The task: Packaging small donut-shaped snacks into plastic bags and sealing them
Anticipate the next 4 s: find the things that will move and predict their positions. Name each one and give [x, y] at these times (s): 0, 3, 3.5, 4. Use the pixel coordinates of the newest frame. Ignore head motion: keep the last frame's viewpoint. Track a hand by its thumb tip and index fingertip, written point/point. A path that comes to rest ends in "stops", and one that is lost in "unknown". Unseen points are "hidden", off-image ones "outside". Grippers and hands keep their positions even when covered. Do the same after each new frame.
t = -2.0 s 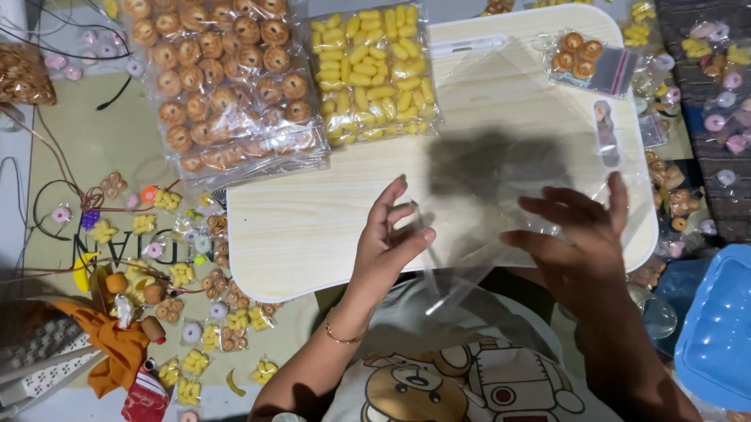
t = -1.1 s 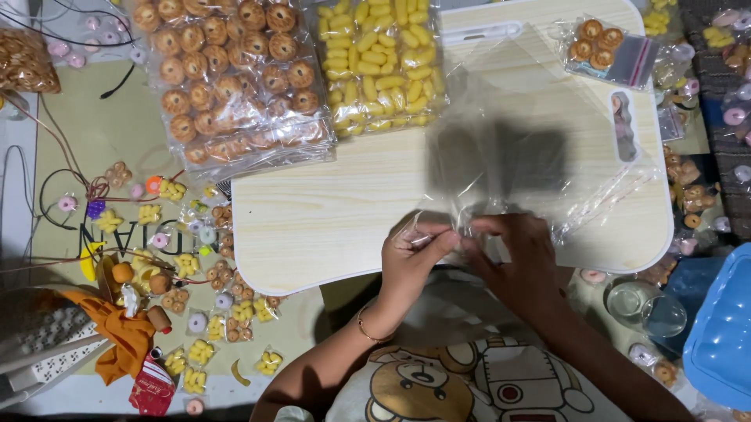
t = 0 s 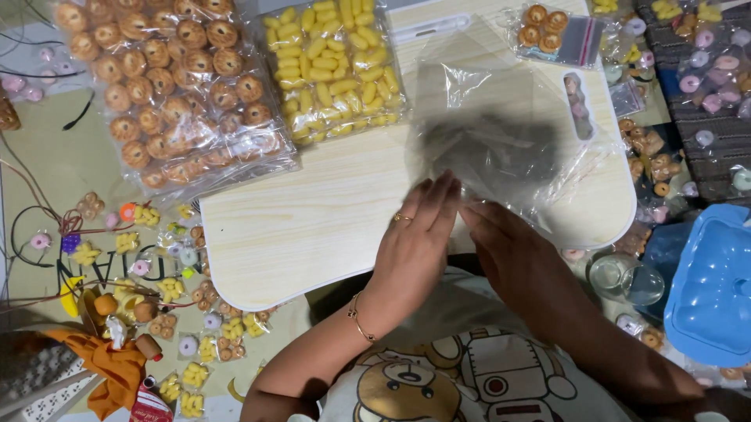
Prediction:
large clear plastic bag: [487, 164] hidden [512, 203] [444, 193]
left hand: [424, 233]/[460, 188] [215, 211]/[209, 168] [217, 269]/[215, 255] [231, 197]/[215, 180]

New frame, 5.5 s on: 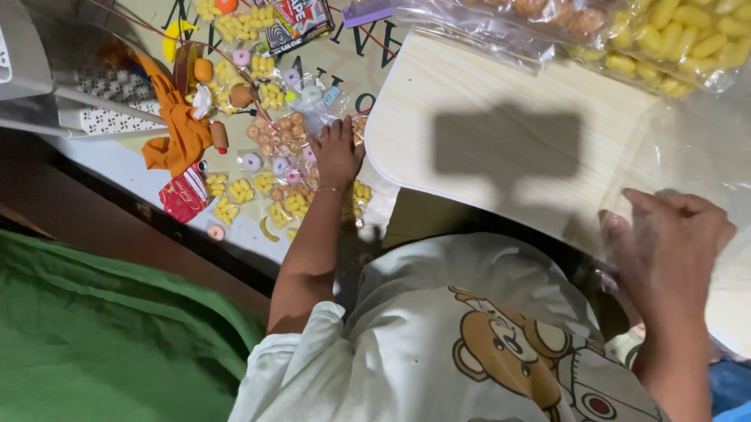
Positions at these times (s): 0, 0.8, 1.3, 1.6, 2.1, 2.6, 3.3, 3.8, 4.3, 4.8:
large clear plastic bag: [686, 188] [698, 206] [690, 203] [697, 205] [689, 209] [671, 208] [666, 207] [667, 207] [659, 208] [661, 203]
bunch of brown donut packets: hidden [251, 100] [288, 133] [286, 86] [559, 130] stops
bunch of brown donut packets: hidden hidden hidden hidden hidden [298, 146] [295, 140] [296, 72] [514, 121] [514, 121]
left hand: [361, 143]/[347, 117] [249, 95]/[249, 100] [301, 141]/[299, 142] [286, 82]/[279, 65] [415, 82]/[402, 35] [360, 169]/[343, 161] [312, 141]/[298, 151] [311, 69]/[306, 71] [354, 65]/[330, 30] [332, 169]/[291, 139]
right hand: [605, 222]/[622, 196] [611, 248]/[610, 216] [599, 253]/[598, 216] [597, 251]/[602, 215] [601, 255]/[608, 219] [604, 251]/[608, 222] stops

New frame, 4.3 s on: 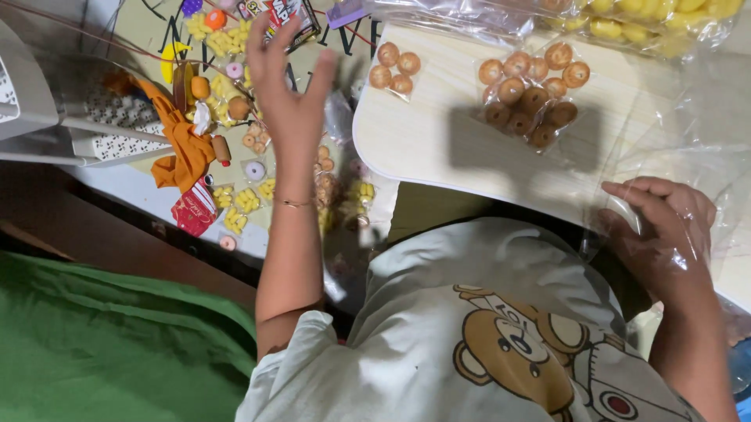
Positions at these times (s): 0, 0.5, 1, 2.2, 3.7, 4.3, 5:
large clear plastic bag: [667, 166] [668, 161] [677, 165] [698, 153] [660, 158] stops
bunch of brown donut packets: hidden [321, 168] [332, 179] [318, 83] [558, 67] stops
bunch of brown donut packets: hidden hidden hidden hidden [274, 158] [332, 201] [350, 177]
left hand: [330, 52]/[302, 20] [332, 163]/[289, 137] [340, 192]/[337, 173] [321, 63]/[347, 72] [288, 170]/[276, 159] [339, 225]/[330, 185] [361, 190]/[310, 166]

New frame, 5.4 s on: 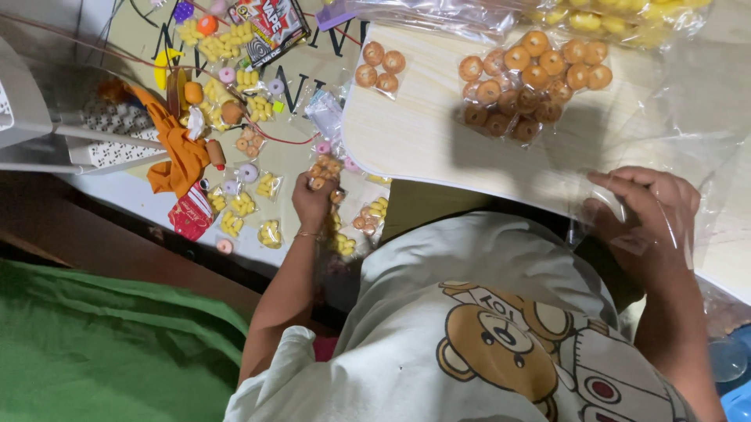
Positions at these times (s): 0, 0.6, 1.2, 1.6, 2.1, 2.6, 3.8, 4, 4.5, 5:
large clear plastic bag: [651, 152] [682, 149] [698, 155] [677, 148] [685, 134] [736, 138] [706, 152] [695, 149] [703, 160] [694, 162]
small packet of four brown donuts: [586, 64] [586, 64] [586, 64] [586, 64] [586, 64] [644, 92] [689, 185] [679, 157] [716, 141] [720, 104]
bunch of brown donut packets: [324, 176] [461, 77] [427, 103] stops
left hand: [335, 181]/[322, 177] [472, 105]/[439, 50] [634, 240]/[672, 182] [652, 279]/[703, 179] [639, 246]/[637, 213] [618, 242]/[655, 213] [682, 270]/[743, 250] [681, 290]/[750, 260] [643, 202]/[655, 145] [636, 200]/[657, 148]
right hand: [591, 206]/[595, 179] [592, 209]/[595, 172] [623, 238]/[626, 191] [612, 259]/[623, 209] [628, 122]/[624, 94] [679, 118]/[683, 95] [632, 252]/[680, 201] [615, 272]/[648, 186] [651, 209]/[695, 157] [651, 186]/[695, 139]

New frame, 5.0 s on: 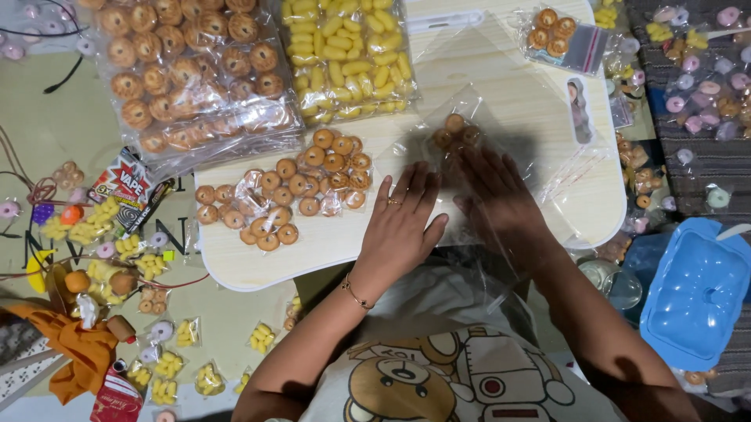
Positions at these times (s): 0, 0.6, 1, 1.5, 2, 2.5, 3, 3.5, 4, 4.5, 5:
large clear plastic bag: [467, 176] [469, 172] [468, 175] [473, 176] [485, 180] [474, 167] stops
small packet of four brown donuts: [552, 32] [552, 32] [552, 32] [552, 32] [552, 32] [549, 30] [566, 71] [550, 141] [591, 171] [531, 253] [546, 233]
small packet of four brown donuts: [456, 134] [462, 120] [462, 111] [462, 106] stops
left hand: [446, 220]/[438, 178] [448, 220]/[442, 178] [450, 219]/[440, 177] [454, 171]/[452, 129] [452, 179]/[452, 136] [485, 240]/[487, 197] [491, 249]/[488, 202] [482, 232]/[492, 210] [476, 228]/[490, 209] [479, 230]/[485, 212] [480, 228]/[496, 204]
right hand: [458, 202]/[459, 160] [457, 197]/[456, 152] [452, 181]/[453, 137] [450, 182]/[454, 138] [543, 276]/[530, 229] [553, 52]/[574, 9] [576, 73]/[563, 66] [551, 159]/[563, 125] [601, 168]/[616, 153] [541, 252]/[541, 235] [560, 235]/[569, 223]

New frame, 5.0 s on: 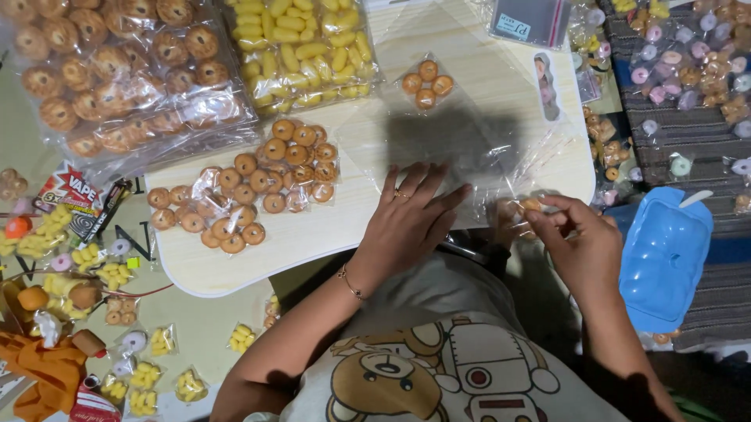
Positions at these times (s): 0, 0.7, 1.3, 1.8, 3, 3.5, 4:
small packet of four brown donuts: [520, 216] [478, 201] [485, 204] [485, 204] [456, 182] [467, 195] [466, 193]
right hand: [534, 217]/[542, 204] [486, 233]/[483, 212] [456, 1]/outside [517, 182]/[499, 142] [450, 227]/[448, 195] [488, 248]/[467, 215] [750, 203]/[719, 198]

